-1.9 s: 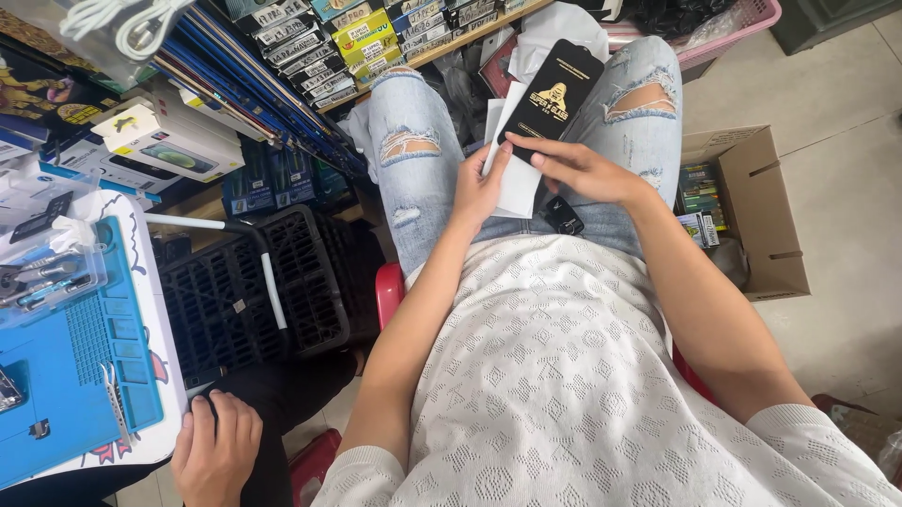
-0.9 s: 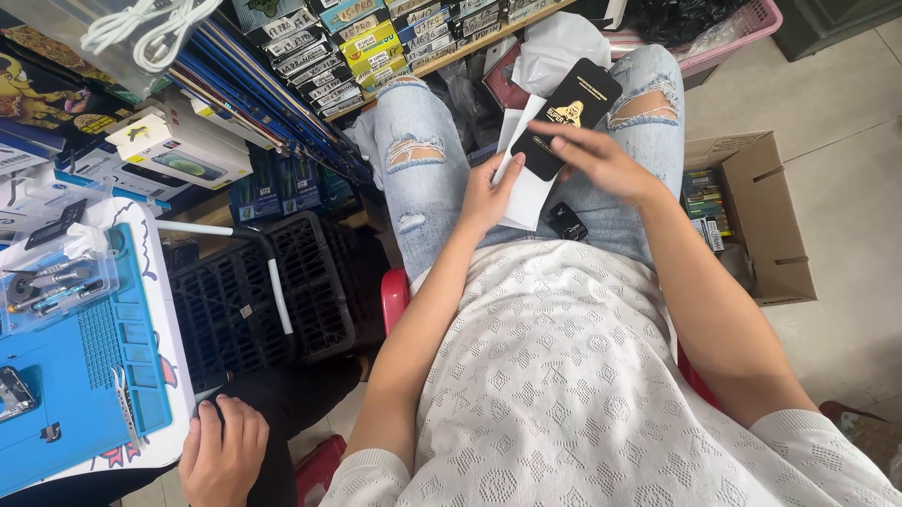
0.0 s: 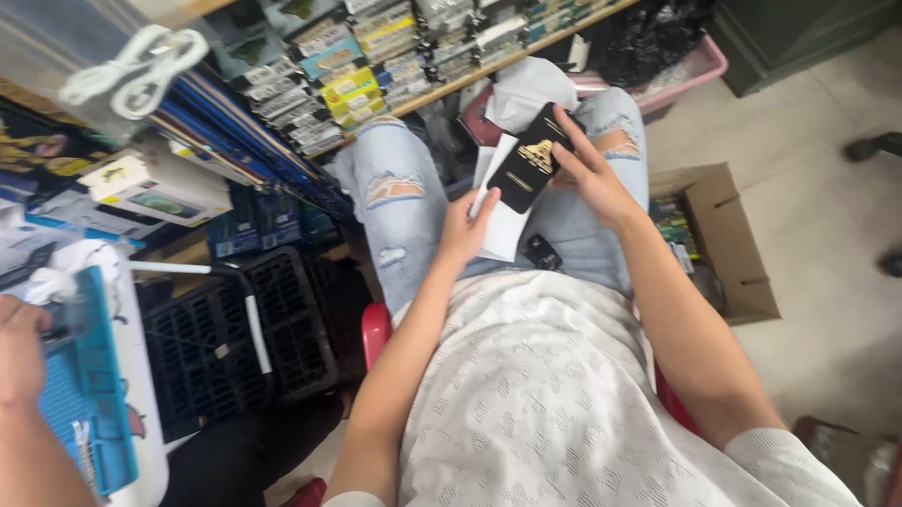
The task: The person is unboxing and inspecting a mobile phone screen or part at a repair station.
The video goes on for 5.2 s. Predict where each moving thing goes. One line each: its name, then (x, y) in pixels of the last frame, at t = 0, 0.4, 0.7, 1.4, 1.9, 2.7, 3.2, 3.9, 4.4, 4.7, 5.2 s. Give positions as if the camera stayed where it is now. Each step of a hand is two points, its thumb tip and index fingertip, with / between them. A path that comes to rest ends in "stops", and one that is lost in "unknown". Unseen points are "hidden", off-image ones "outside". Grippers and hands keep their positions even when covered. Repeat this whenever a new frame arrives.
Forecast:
black screen protector with gold logo: (536, 158) (520, 146) (517, 141) (526, 148) (533, 154) (531, 152) (536, 160) (527, 151) (513, 139) (530, 146) (527, 163)
white paper sleeve: (485, 162) (468, 161) (467, 161) (474, 161) (480, 161) (479, 163) (487, 163) (477, 162) (465, 161) (478, 160) (479, 158)
left hand: (499, 188)/(503, 203) (490, 181)/(497, 190) (485, 182)/(491, 189) (492, 189)/(496, 201) (498, 189)/(504, 202) (494, 192)/(503, 197) (500, 194)/(507, 210) (490, 188)/(501, 194) (482, 184)/(490, 198) (494, 189)/(504, 191) (491, 186)/(505, 185)
right hand: (555, 145)/(556, 108) (508, 223)/(487, 178) (519, 219)/(497, 201) (516, 215)/(493, 180) (520, 189)/(512, 135) (511, 202)/(495, 160) (552, 146)/(567, 98) (555, 152)/(564, 103) (532, 186)/(510, 169) (546, 157)/(542, 149) (535, 171)/(527, 164)

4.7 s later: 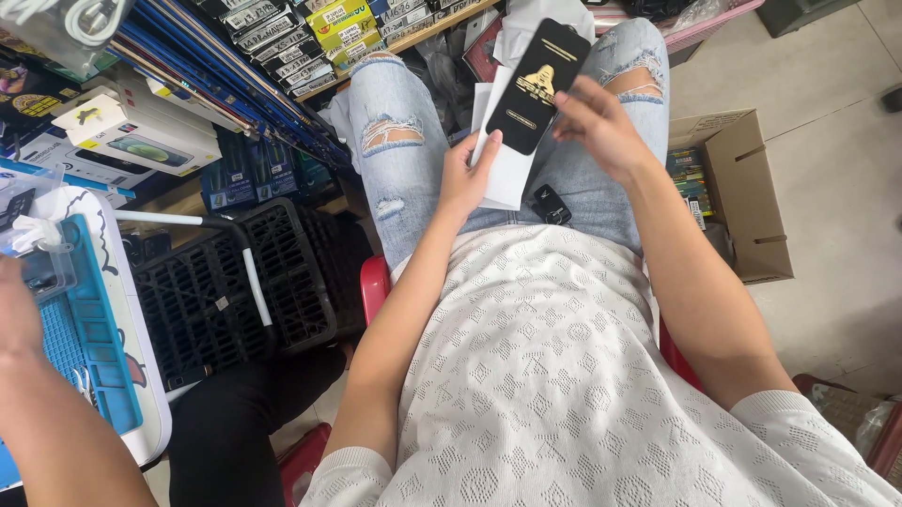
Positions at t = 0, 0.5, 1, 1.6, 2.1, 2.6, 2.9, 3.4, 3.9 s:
black screen protector with gold logo: (538, 86) (534, 105) (586, 54) (567, 68) (547, 80) (558, 72) stops
white paper sleeve: (507, 169) (510, 178) (517, 165) (519, 165) (519, 161) (522, 150) stops
white paper sleeve: (481, 101) (482, 99) (496, 107) stops
left hand: (497, 135)/(508, 138) (494, 132)/(509, 131) (511, 143)/(514, 163) (505, 139)/(492, 170) (504, 138)/(516, 136) (506, 141)/(518, 150) stops
right hand: (556, 99)/(552, 90) (543, 115)/(535, 106) (585, 73)/(609, 86) (574, 84)/(577, 85) (552, 106)/(546, 95) (558, 98)/(612, 18) (556, 101)/(601, 27) (566, 89)/(596, 32) (570, 88)/(591, 34)

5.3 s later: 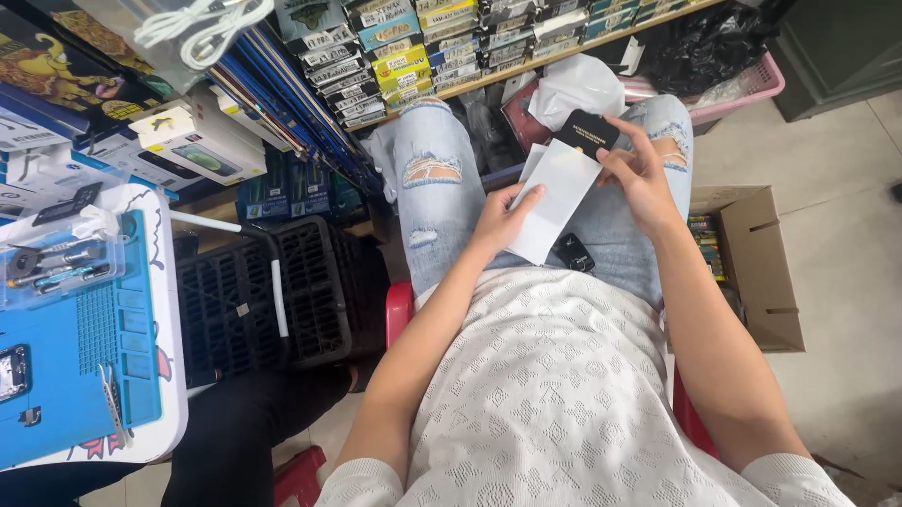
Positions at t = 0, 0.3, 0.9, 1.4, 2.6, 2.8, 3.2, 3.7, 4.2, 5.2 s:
white paper sleeve: (533, 162) (532, 159) (532, 161) (531, 159) (696, 304) hidden hidden hidden hidden hidden
left hand: (550, 190)/(551, 191) (550, 188)/(552, 190) (549, 188)/(550, 187) (544, 184)/(546, 183) (542, 203)/(562, 202) (536, 206)/(554, 187) (542, 200)/(529, 161) (553, 204)/(545, 182) (555, 206)/(553, 182) (561, 195)/(557, 200)
right hand: (601, 152)/(605, 119) (597, 155)/(597, 127) (590, 164)/(584, 141) (579, 174)/(575, 157) (712, 314)/(720, 319) (670, 325)/(673, 325) (723, 208)/(721, 197) (578, 161)/(570, 166) (590, 152)/(576, 158) (588, 147)/(584, 145)

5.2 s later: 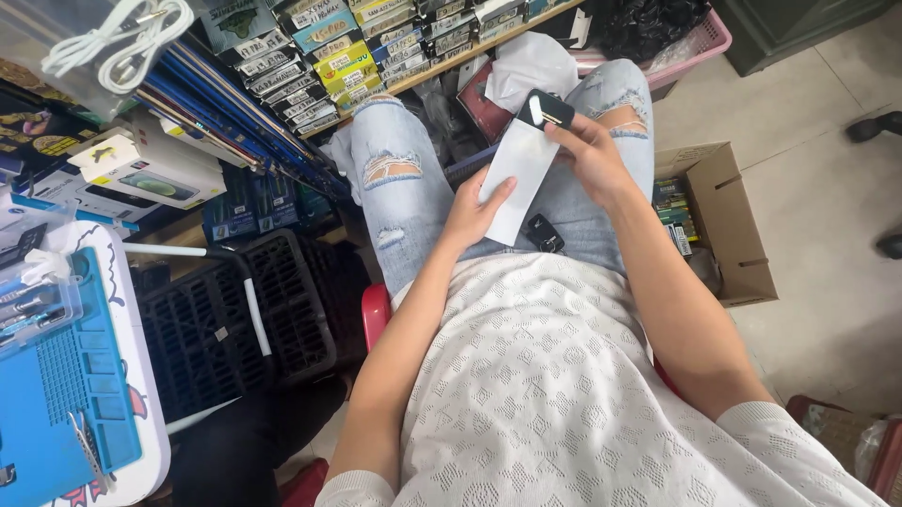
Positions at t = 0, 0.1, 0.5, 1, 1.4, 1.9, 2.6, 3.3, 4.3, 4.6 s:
black screen protector with gold logo: (545, 113) (557, 106) (577, 101) (538, 130) (531, 128) (520, 121) (518, 125) (536, 129) (514, 117) (516, 116)
white paper sleeve: (516, 182) (521, 181) (499, 170) (504, 198) (501, 195) (493, 191) (494, 190) (505, 195) (493, 190) (495, 188)
left hand: (521, 175)/(519, 180) (520, 175)/(517, 179) (491, 168)/(496, 161) (505, 177)/(511, 173) (499, 175)/(504, 171) (496, 167)/(500, 177) (496, 165)/(499, 173) (511, 169)/(513, 181) (493, 160)/(497, 169) (495, 162)/(498, 168)
right hand: (543, 123)/(538, 122) (559, 110)/(555, 106) (604, 90)/(601, 95) (563, 112)/(555, 108) (551, 118)/(552, 80) (507, 166)/(484, 159) (504, 162)/(490, 127) (542, 125)/(544, 82) (512, 162)/(501, 126) (510, 164)/(490, 147)

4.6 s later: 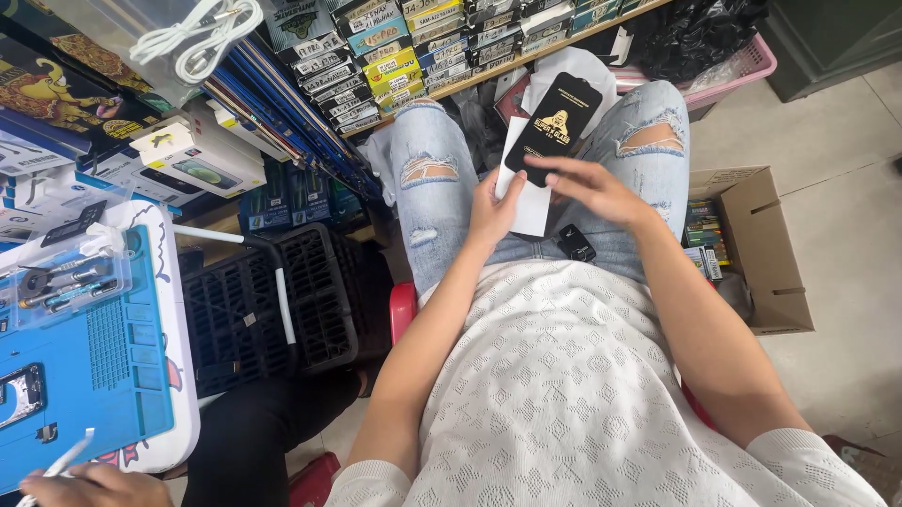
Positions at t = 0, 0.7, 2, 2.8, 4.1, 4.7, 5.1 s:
black screen protector with gold logo: (554, 128) (549, 127) (538, 123) (560, 132) (570, 131) (565, 136) (640, 86)
left hand: (529, 171)/(532, 178) (526, 167)/(528, 176) (518, 168)/(518, 165) (525, 174)/(530, 175) (537, 173)/(537, 188) (539, 166)/(546, 181) (531, 172)/(512, 202)
right hand: (545, 174)/(526, 157) (544, 166)/(534, 129) (537, 188)/(518, 159) (563, 148)/(559, 108) (581, 130)/(577, 98) (573, 138)/(571, 138) (643, 100)/(648, 80)

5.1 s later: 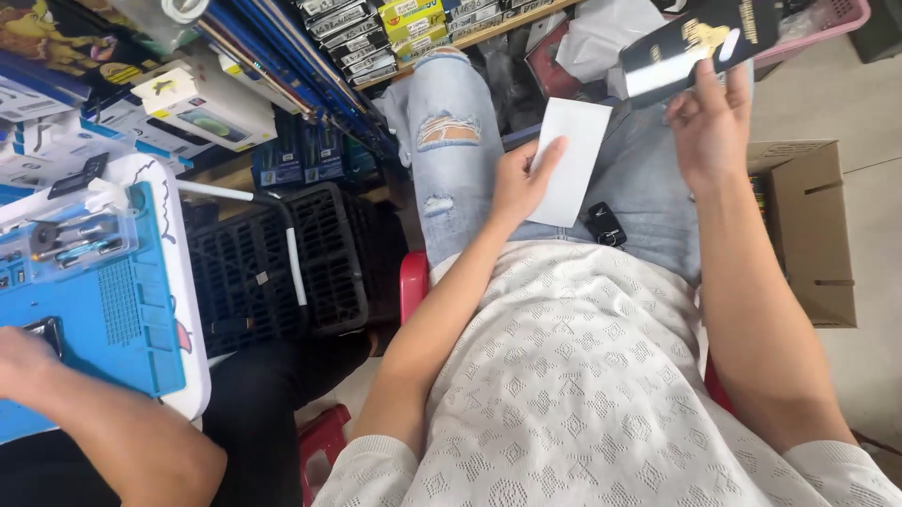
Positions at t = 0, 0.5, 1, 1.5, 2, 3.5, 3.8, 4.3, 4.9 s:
black screen protector with gold logo: (700, 44) (659, 50) (633, 68) (616, 76) (613, 96) hidden hidden hidden hidden
white paper sleeve: (567, 162) (572, 162) (574, 165) (571, 169) (570, 177) (570, 155) (584, 153) (816, 133) (706, 290)
left hand: (561, 143)/(536, 175) (565, 145)/(547, 175) (566, 147)/(579, 147) (563, 148)/(570, 148) (572, 149)/(576, 157) (565, 140)/(570, 151) (560, 152)/(565, 156) (560, 150)/(571, 150) (561, 158)/(574, 154)
right hand: (702, 62)/(712, 37) (658, 78)/(670, 72) (640, 89)/(664, 114) (625, 106)/(624, 99) (637, 96)/(662, 42) (598, 113)/(600, 86) (613, 114)/(610, 101) (859, 163)/outside (707, 279)/(710, 278)

